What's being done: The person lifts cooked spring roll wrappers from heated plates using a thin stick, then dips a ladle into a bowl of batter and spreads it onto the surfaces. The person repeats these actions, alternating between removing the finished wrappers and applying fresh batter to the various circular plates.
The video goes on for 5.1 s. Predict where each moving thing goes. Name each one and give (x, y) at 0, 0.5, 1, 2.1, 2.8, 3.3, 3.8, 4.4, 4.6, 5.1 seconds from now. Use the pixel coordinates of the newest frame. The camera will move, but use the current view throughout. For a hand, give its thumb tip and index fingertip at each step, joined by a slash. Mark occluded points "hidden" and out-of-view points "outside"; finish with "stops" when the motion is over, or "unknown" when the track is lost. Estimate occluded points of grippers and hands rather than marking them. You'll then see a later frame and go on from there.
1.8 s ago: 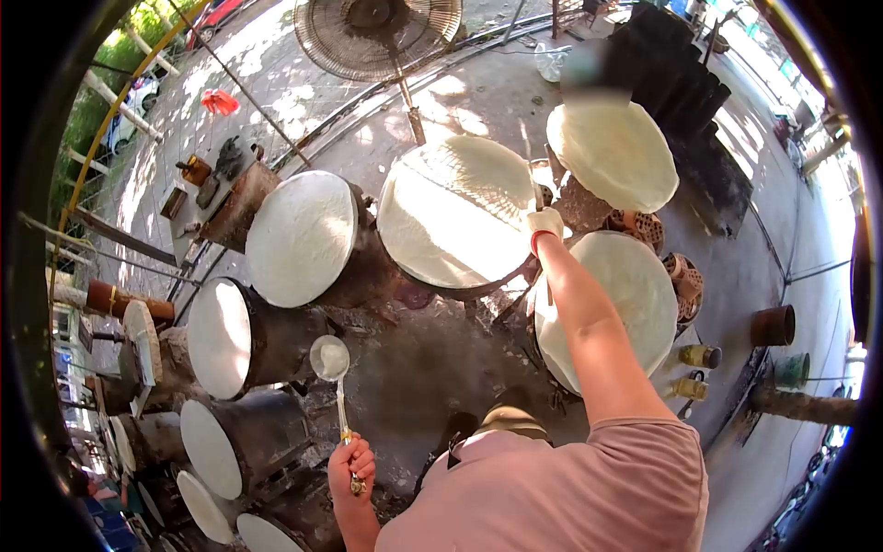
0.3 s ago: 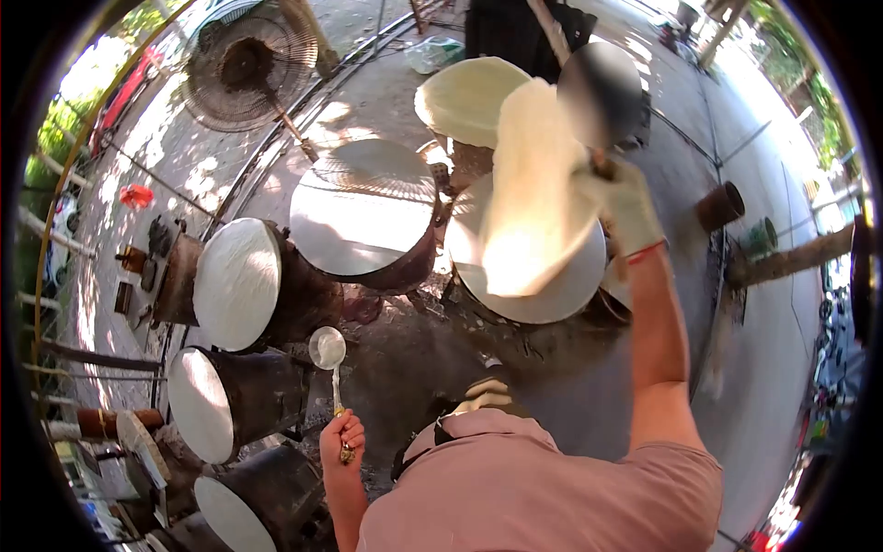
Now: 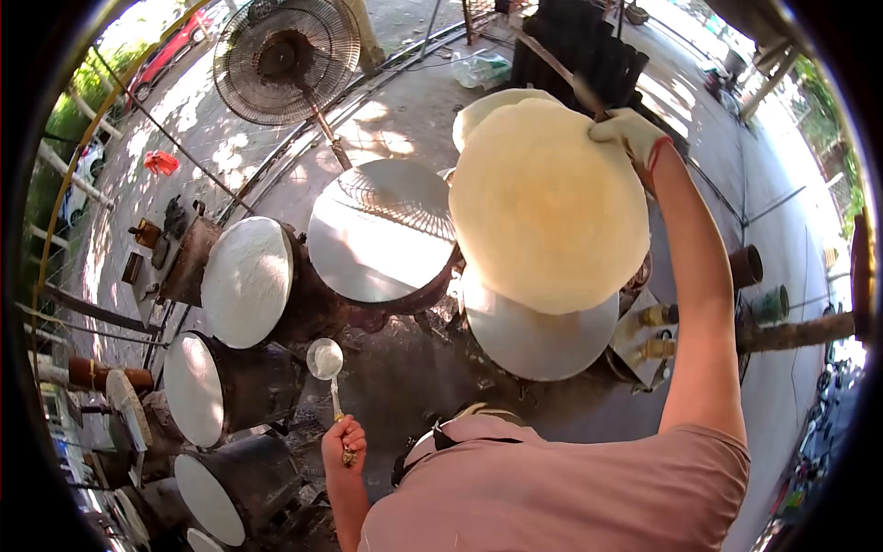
long-handled metal ladle: (333, 386) (349, 359) (333, 401) outside outside outside (614, 324) (565, 264) (557, 258) (514, 250)
thin spreading stick with wooden handle: (577, 86) (520, 141) (456, 186) outside outside (500, 484) (622, 351) (598, 337) (583, 327) (587, 326)
round pale spring roll wrapper: (548, 207) (527, 120) (526, 139) stops
left hand: (344, 417)/(345, 421) (362, 390)/(365, 392) (359, 429)/(362, 436) outside outside outside (599, 395)/(593, 395) (526, 304)/(526, 294) (513, 294)/(513, 287) (473, 290)/(476, 272)
right hand: (597, 133)/(592, 134) (542, 148)/(541, 146) (481, 207)/(478, 187) outside outside (550, 478)/(533, 471) (622, 368)/(619, 353) (600, 346)/(599, 336) (579, 340)/(575, 330) (582, 333)/(581, 325)

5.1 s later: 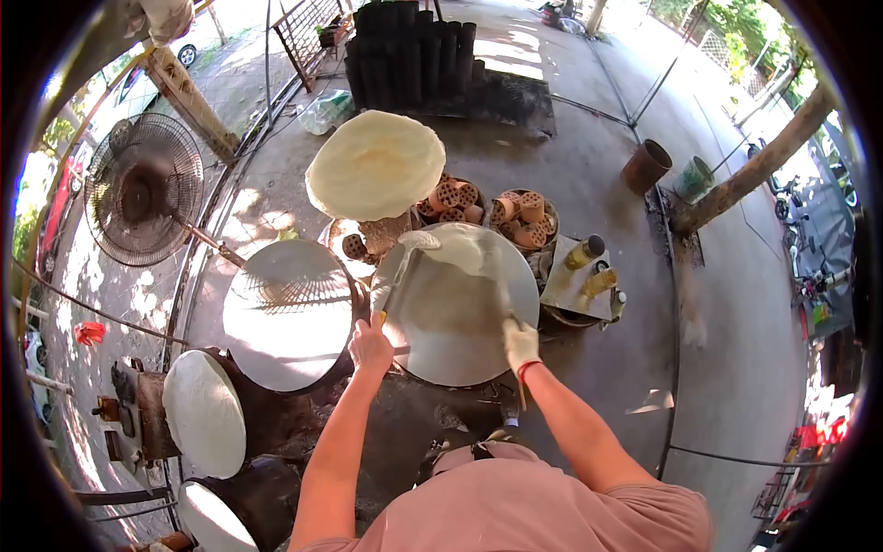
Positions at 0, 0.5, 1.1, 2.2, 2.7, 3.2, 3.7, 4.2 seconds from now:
long-handled metal ladle: (399, 279) (385, 314) (350, 338) (449, 406) (458, 406) (402, 429) (316, 511) (344, 533)
thin spreading stick with wooden handle: (506, 309) (462, 292) (458, 302) (481, 314) (511, 317) (490, 407) (434, 404) (491, 403)
left hand: (381, 334)/(375, 316) (363, 382)/(359, 359) (391, 394)/(387, 399) (483, 466)/(473, 467) (487, 465)/(479, 465) (438, 491)/(435, 492) outside/(359, 549) outside
right hand: (504, 318)/(500, 310) (489, 312)/(480, 306) (480, 313)/(471, 313) (499, 306)/(498, 311) (527, 312)/(520, 315) (499, 422)/(490, 420) (435, 420)/(435, 417) (485, 413)/(480, 415)

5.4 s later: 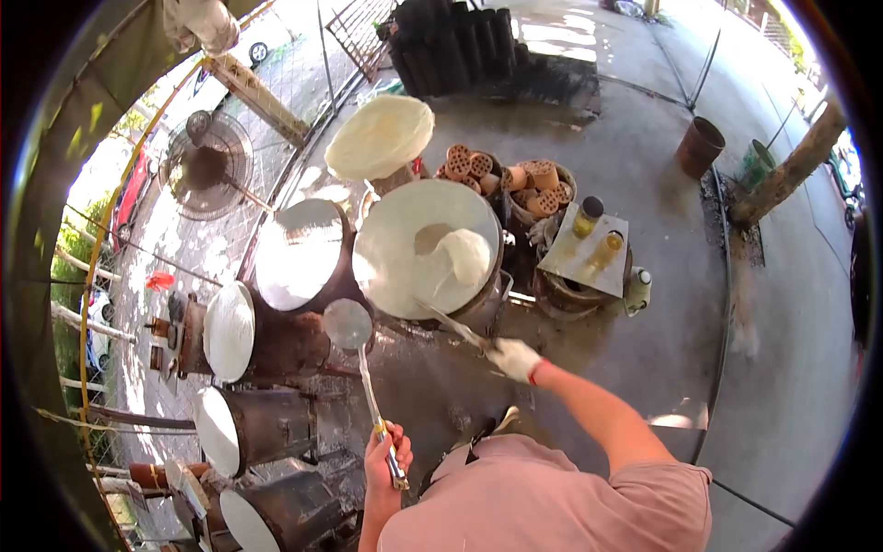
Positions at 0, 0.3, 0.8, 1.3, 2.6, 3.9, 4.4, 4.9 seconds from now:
long-handled metal ladle: (366, 377) (356, 367) (351, 350) (387, 348) (314, 322) (264, 234) (249, 252) (237, 275)
thin spreading stick with wooden handle: (466, 334) (486, 241) (467, 280) (472, 257) (439, 296) (287, 246) (290, 249) (294, 242)
left hand: (387, 435)/(391, 429) (371, 423)/(376, 419) (361, 398)/(364, 393) (392, 389)/(395, 388) (324, 350)/(325, 351) (257, 270)/(258, 263) (234, 284)/(236, 269) (227, 311)/(226, 297)
right hand: (490, 352)/(495, 349) (493, 255)/(498, 250) (465, 288)/(466, 279) (482, 271)/(481, 266) (444, 308)/(441, 299) (288, 246)/(286, 247) (292, 258)/(291, 262) (295, 243)/(299, 243)

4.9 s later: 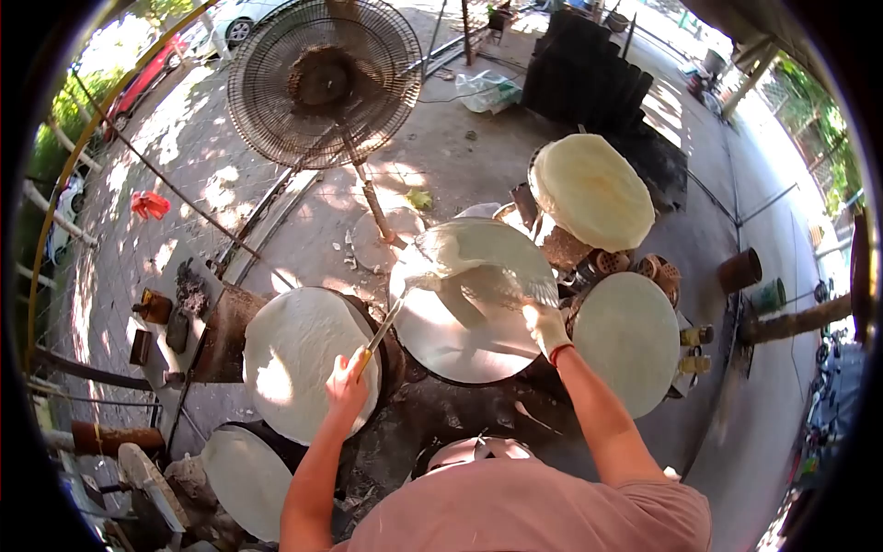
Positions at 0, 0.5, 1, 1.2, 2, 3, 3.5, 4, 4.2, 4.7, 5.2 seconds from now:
long-handled metal ladle: (390, 315) (365, 356) (341, 425) (357, 438) (374, 459) (300, 497) (357, 514) (460, 494) (461, 482) (423, 469) (416, 456)
thin spreading stick with wooden handle: (513, 299) (485, 306) (516, 333) (496, 274) (528, 346) (454, 417) (468, 421) (555, 370) (528, 410) (546, 337) (552, 373)
left hand: (358, 371)/(364, 349) (389, 389)/(388, 383) (395, 467)/(391, 460) (405, 472)/(400, 466) (414, 497)/(413, 489) (330, 543)/(331, 535) outside/(394, 546) (493, 539)/(487, 533) (489, 531)/(486, 523) (452, 525)/(450, 516) (439, 514)/(435, 507)
right hand: (523, 306)/(517, 303) (500, 314)/(491, 313) (541, 329)/(543, 333) (509, 271)/(514, 284) (540, 340)/(535, 341) (446, 416)/(438, 419) (481, 436)/(480, 435) (557, 385)/(556, 388) (547, 429)/(542, 421) (551, 340)/(546, 334) (552, 386)/(551, 379)

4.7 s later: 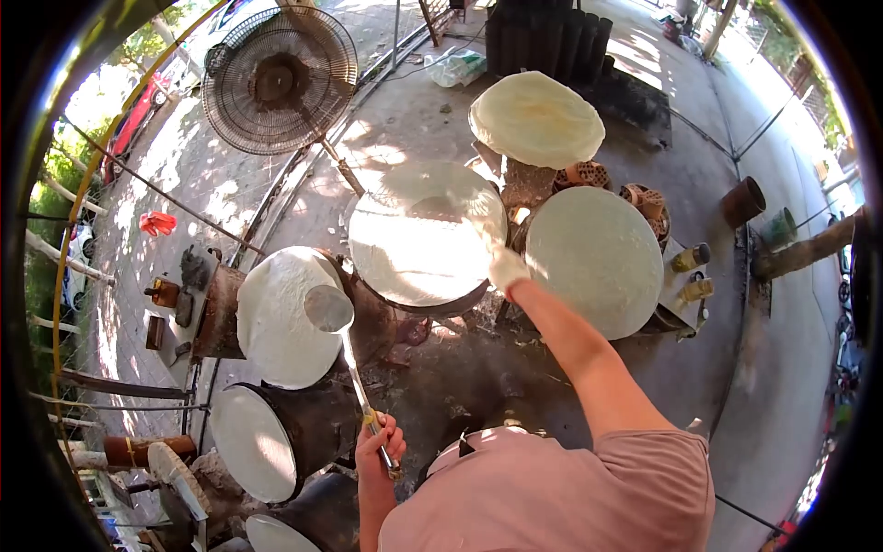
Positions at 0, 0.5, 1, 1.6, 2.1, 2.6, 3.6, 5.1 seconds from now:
long-handled metal ladle: (349, 363) (343, 350) (352, 345) (382, 343) (387, 319) (387, 299) (243, 530) (220, 488)
thin spreading stick with wooden handle: (490, 248) (505, 286) (499, 271) (468, 219) (486, 274) (502, 291) (225, 390) (260, 296)
round pale spring roll wrapper: (252, 442) (252, 442) (252, 442) (252, 442) (252, 442) (252, 442) (251, 448) (264, 347)
left hand: (382, 430)/(382, 421) (369, 416)/(366, 410) (375, 406)/(371, 401) (410, 395)/(406, 391) (414, 356)/(410, 366) (409, 355)/(408, 369) (262, 538)/(261, 538) (234, 503)/(235, 500)
right hand: (492, 249)/(492, 248) (506, 299)/(508, 295) (489, 267)/(484, 264) (485, 228)/(471, 220) (497, 274)/(496, 282) (503, 292)/(498, 294) (232, 402)/(233, 389) (255, 314)/(264, 312)

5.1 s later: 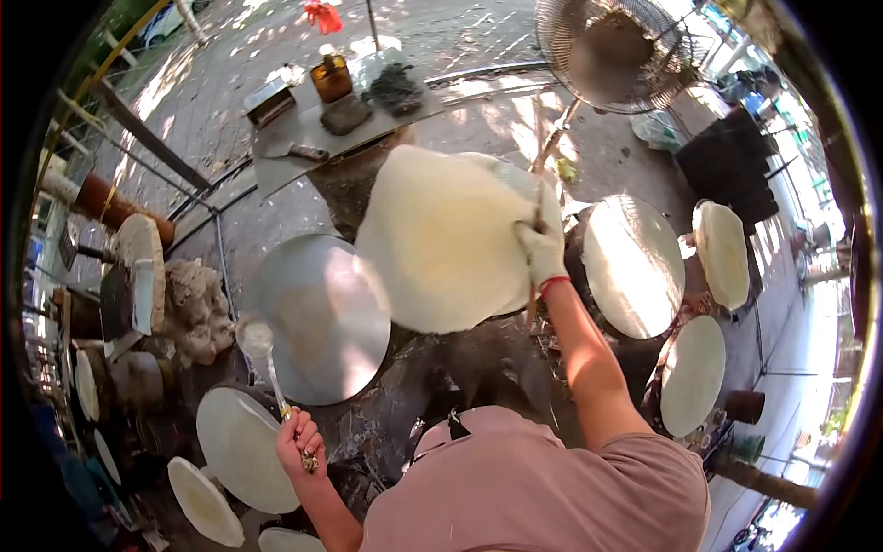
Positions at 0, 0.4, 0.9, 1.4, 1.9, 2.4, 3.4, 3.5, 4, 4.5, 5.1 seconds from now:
long-handled metal ladle: (273, 379) (321, 334) (389, 353) (575, 314) (596, 323) (502, 493) outside outside outside outside (536, 232)
thin spreading stick with wooden handle: (538, 210) (568, 219) (663, 207) (769, 235) (722, 251) (574, 339) outside outside outside (456, 480) (575, 266)
round pale spring roll wrapper: (448, 241) (479, 233) (550, 225) (760, 224) (723, 256) stops
left hand: (288, 412)/(293, 409) (336, 383)/(338, 373) (408, 389)/(409, 387) (577, 351)/(576, 357) (598, 360)/(598, 359) (524, 509)/(536, 506) outside outside outside outside (537, 298)/(529, 295)
right hand: (520, 221)/(517, 223) (558, 227)/(568, 227) (645, 217)/(633, 212) (768, 237)/(768, 237) (725, 263)/(727, 269) (595, 354)/(575, 335) outside outside outside (499, 467)/(476, 466) (580, 278)/(570, 279)

